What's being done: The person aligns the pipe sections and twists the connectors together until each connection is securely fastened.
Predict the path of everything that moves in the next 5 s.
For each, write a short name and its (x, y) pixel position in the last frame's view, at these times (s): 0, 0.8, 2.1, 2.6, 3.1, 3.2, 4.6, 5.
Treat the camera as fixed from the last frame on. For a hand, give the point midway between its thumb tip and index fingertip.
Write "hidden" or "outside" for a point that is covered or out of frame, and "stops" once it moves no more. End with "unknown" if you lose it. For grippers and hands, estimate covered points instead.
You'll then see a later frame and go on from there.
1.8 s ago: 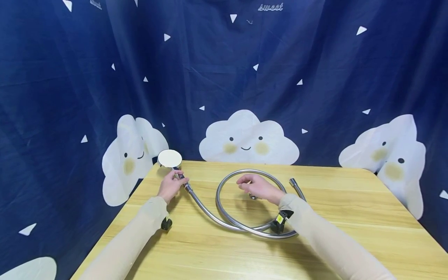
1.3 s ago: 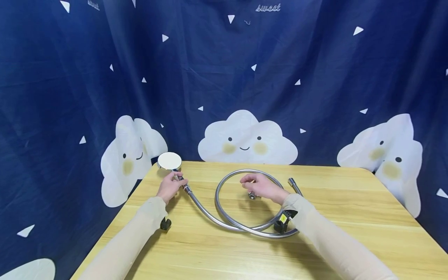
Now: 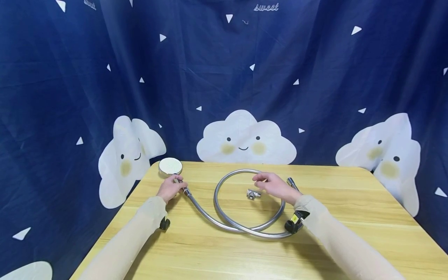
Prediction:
left hand: (182, 183) (182, 183) (182, 183) (190, 182) (200, 181) (203, 181) (227, 184) (233, 187)
right hand: (253, 182) (258, 185) (262, 184) (267, 183) (273, 182) (274, 181) (285, 180) (287, 181)

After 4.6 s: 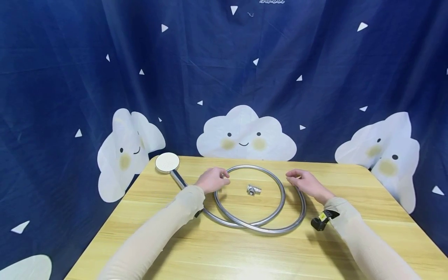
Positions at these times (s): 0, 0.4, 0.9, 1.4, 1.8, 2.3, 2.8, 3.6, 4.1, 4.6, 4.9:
left hand: (228, 180) (234, 183) (241, 184) (248, 188) (250, 189) (250, 191) stops

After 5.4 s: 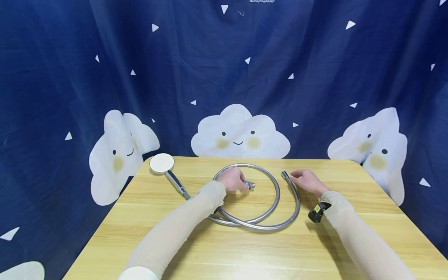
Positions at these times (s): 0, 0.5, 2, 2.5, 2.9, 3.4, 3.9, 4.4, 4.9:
right hand: (290, 177) (290, 182) (290, 186) (289, 184) (287, 181) (284, 178) (284, 176) (285, 174) (286, 171)

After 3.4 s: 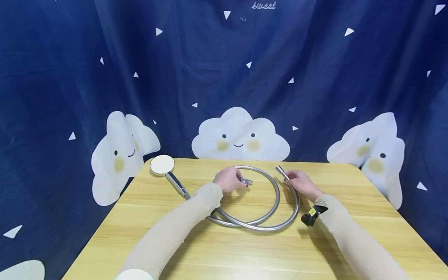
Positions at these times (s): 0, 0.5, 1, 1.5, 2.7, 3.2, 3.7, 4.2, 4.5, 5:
small chrome valve connector: (246, 182) (245, 183) (246, 183) (246, 183) (246, 174) stops
left hand: (243, 186) (242, 186) (243, 186) (243, 186) (244, 178) (245, 175) stops
right hand: (284, 180) (284, 178) (285, 176) (285, 173) (276, 172) (271, 172) (264, 173) (261, 175) stops

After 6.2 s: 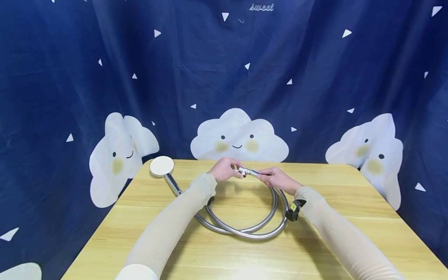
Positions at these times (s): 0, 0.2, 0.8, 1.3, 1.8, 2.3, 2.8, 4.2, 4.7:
left hand: (243, 175) (242, 175) (242, 175) (243, 172) (244, 173) (244, 173) (246, 168) stops

